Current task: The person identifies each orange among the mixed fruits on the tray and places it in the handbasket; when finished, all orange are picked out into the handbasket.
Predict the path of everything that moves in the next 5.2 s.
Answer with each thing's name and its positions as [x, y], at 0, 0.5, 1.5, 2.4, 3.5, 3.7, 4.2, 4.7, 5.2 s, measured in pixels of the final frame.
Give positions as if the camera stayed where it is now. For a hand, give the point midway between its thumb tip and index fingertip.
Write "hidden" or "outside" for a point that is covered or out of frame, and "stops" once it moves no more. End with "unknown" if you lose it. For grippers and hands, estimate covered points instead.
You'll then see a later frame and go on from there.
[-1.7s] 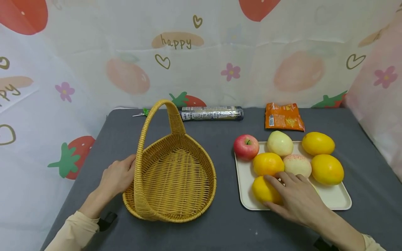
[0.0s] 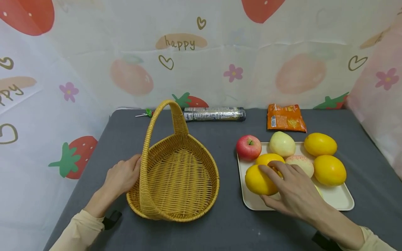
yellow orange: [262, 180] [252, 173] [211, 168] [188, 184] [191, 189] [192, 189] [191, 189] [192, 186] [193, 177]
right hand: [254, 175] [245, 170] [208, 167] [186, 180] [188, 185] [189, 185] [189, 185] [191, 180] [232, 161]

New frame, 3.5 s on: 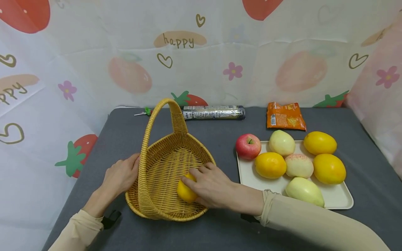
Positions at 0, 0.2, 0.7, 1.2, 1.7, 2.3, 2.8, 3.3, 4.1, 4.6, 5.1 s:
yellow orange: [190, 188] [191, 188] [190, 188] [191, 185] [189, 174] stops
right hand: [187, 184] [188, 184] [188, 184] [190, 179] [232, 160] [297, 151] [314, 160] [313, 163] [313, 164] [312, 164] [315, 158]

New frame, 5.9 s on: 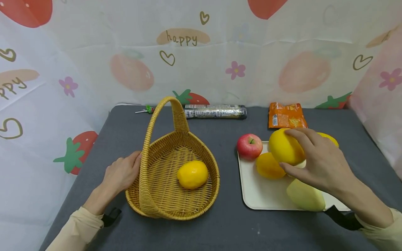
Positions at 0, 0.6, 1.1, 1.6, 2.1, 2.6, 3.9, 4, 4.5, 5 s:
yellow orange: [287, 146] [235, 157] [209, 172] [199, 186] [196, 189] [194, 192] stops
right hand: [277, 147] [226, 159] [202, 172] [192, 186] [189, 188] [186, 191] stops

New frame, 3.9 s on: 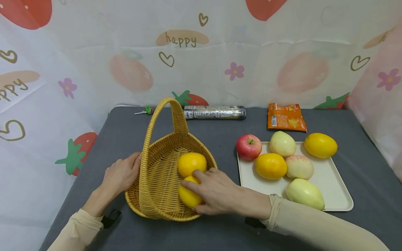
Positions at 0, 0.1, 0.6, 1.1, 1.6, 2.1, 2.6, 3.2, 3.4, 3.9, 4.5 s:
right hand: [185, 191] [185, 191] [186, 190] [185, 192] [185, 192] [202, 174] [253, 140] [298, 125] [304, 124] [303, 131] [303, 141]

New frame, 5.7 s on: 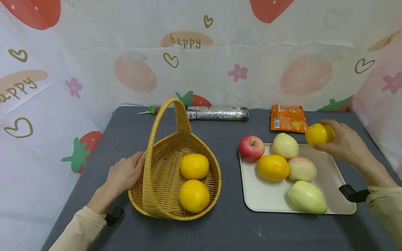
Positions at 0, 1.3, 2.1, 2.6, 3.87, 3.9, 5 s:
yellow orange: [320, 135] [234, 158] [211, 173] [204, 175] [201, 182] [201, 182] [200, 190]
right hand: [305, 134] [225, 157] [204, 175] [199, 176] [197, 182] [197, 182] [197, 188]

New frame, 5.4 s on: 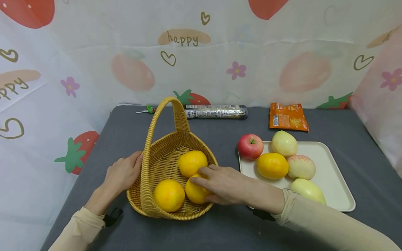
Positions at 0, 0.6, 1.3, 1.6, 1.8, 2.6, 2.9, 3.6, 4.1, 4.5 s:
yellow orange: [272, 166] [272, 166] [272, 166] [272, 166] [272, 166] [270, 166] [270, 166] [271, 164] [265, 153] [251, 145]
right hand: [196, 186] [205, 173] [243, 151] [255, 149] [258, 150] [258, 162] [260, 164] [260, 162] [254, 152] [240, 143]

